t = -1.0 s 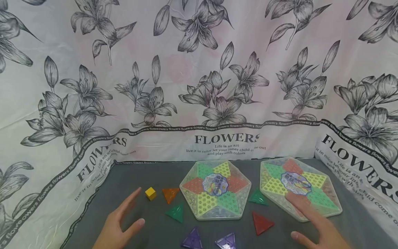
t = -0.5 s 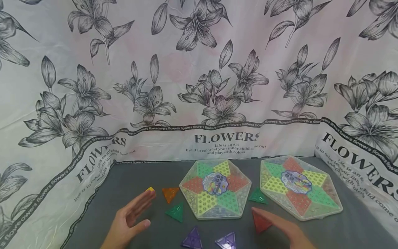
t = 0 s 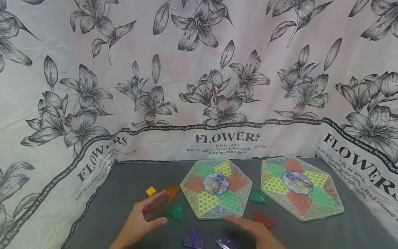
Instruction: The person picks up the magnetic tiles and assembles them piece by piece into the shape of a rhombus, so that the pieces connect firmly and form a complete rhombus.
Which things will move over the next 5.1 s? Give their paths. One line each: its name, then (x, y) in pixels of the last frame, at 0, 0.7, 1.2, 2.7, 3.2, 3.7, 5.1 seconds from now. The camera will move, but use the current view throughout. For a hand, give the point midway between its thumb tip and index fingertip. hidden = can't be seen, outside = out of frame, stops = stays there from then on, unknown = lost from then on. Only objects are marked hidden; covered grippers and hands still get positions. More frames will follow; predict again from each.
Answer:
green triangular magnetic tile: (177, 212) (177, 212) (179, 212) (169, 241) (171, 244) (178, 247) hidden
purple triangular magnetic tile: (193, 239) (193, 239) (193, 239) hidden outside stops
left hand: (170, 201) (185, 206) (188, 211) (175, 240) (178, 245) (185, 246) outside
right hand: (233, 233) (204, 234) (194, 236) unknown

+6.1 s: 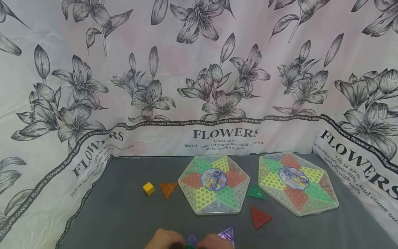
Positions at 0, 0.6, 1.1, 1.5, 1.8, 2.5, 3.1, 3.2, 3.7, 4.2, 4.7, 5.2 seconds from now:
orange triangular magnetic tile: (168, 189) (168, 189) (168, 189) (168, 189) (168, 189) (168, 188) (169, 190) (171, 192) (172, 219) (175, 234) (181, 239) (182, 238)
left hand: (189, 247) (190, 248) (170, 220) (163, 196) (171, 185) (175, 189) (175, 191) (176, 193) (175, 217) (181, 234) (181, 237) (186, 235)

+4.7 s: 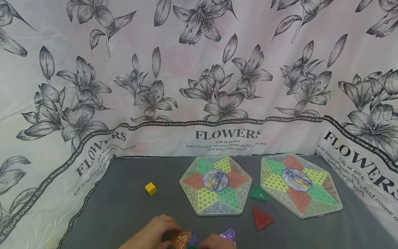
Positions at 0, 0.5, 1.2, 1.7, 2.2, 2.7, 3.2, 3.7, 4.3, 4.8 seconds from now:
green triangular magnetic tile: (193, 247) (192, 247) (192, 245) (191, 244) (177, 233) (166, 223) stops
purple triangular magnetic tile: (193, 241) (193, 241) (195, 240) (194, 237) (182, 227) (172, 219) stops
orange triangular magnetic tile: (182, 239) (183, 239) (186, 241) (186, 236) (176, 220) (169, 211) stops
purple triangular magnetic tile: (230, 234) (230, 234) (230, 234) (230, 234) (230, 234) (230, 234) (230, 234) (230, 234) (231, 240) (233, 242)
left hand: (182, 237) (188, 236) (193, 240) (194, 237) (182, 224) (171, 216) (179, 212) (220, 227) (241, 239) (243, 240)
right hand: outside outside outside (202, 248) outside (236, 244) (278, 225) (268, 216) (260, 217) (260, 215)

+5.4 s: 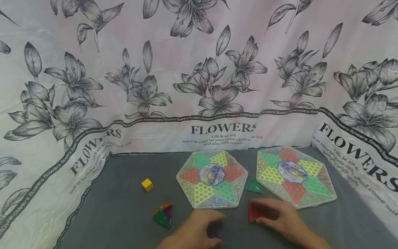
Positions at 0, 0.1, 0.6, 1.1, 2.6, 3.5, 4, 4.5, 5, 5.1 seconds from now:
red triangular magnetic tile: (254, 212) (252, 216) (235, 234) (228, 235) (224, 239) (219, 234) stops
left hand: (226, 228) (223, 226) (223, 231) (214, 231) (224, 241) (221, 233) stops
right hand: (255, 210) (253, 213) (238, 230) (234, 230) (225, 237) (225, 235) (225, 236) (236, 221) (257, 186) (256, 183)

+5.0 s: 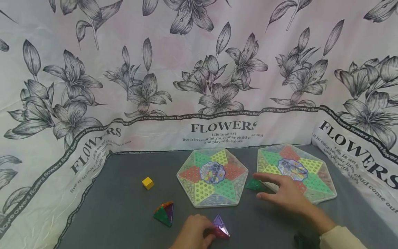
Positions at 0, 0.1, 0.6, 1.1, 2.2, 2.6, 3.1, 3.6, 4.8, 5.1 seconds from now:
green triangular magnetic tile: (254, 185) (254, 185) (252, 183) (252, 185) (244, 226) (238, 226) (234, 228) (235, 227) (228, 227) (227, 227)
left hand: (219, 232) (219, 232) (218, 232) (219, 232) (218, 233) (221, 237) (222, 237) (222, 237) (225, 236) (226, 236)
right hand: (257, 184) (257, 180) (253, 181) (252, 184) (242, 221) (241, 221) (239, 222) (239, 225) (232, 230) (231, 230)

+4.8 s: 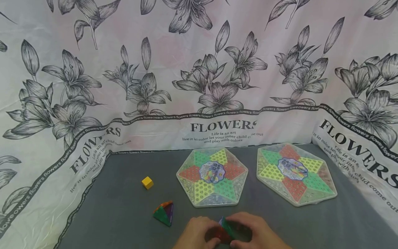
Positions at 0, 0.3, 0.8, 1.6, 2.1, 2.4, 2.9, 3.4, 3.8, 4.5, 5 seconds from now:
purple triangular magnetic tile: (221, 222) (220, 222) (221, 223) (222, 223) (224, 227) (225, 227) (227, 227) (229, 227) (236, 226) (240, 223) (240, 222)
red triangular magnetic tile: (220, 235) (221, 236) (224, 235) (228, 234) (232, 231) (233, 230) (235, 230) (237, 229) (244, 229) (250, 226) (250, 226)
green triangular magnetic tile: (227, 227) (227, 226) (227, 224) (228, 221) (228, 218) (228, 217) (230, 218) (232, 218) (239, 217) (244, 216) (244, 216)
left hand: (224, 235) (226, 235) (226, 236) (229, 236) (230, 235) (231, 236) (231, 237) (228, 231) (199, 221) (163, 203) (167, 209)
right hand: (231, 229) (231, 229) (232, 228) (233, 225) (238, 222) (239, 222) (240, 223) (242, 222) (250, 221) (255, 218) (255, 218)

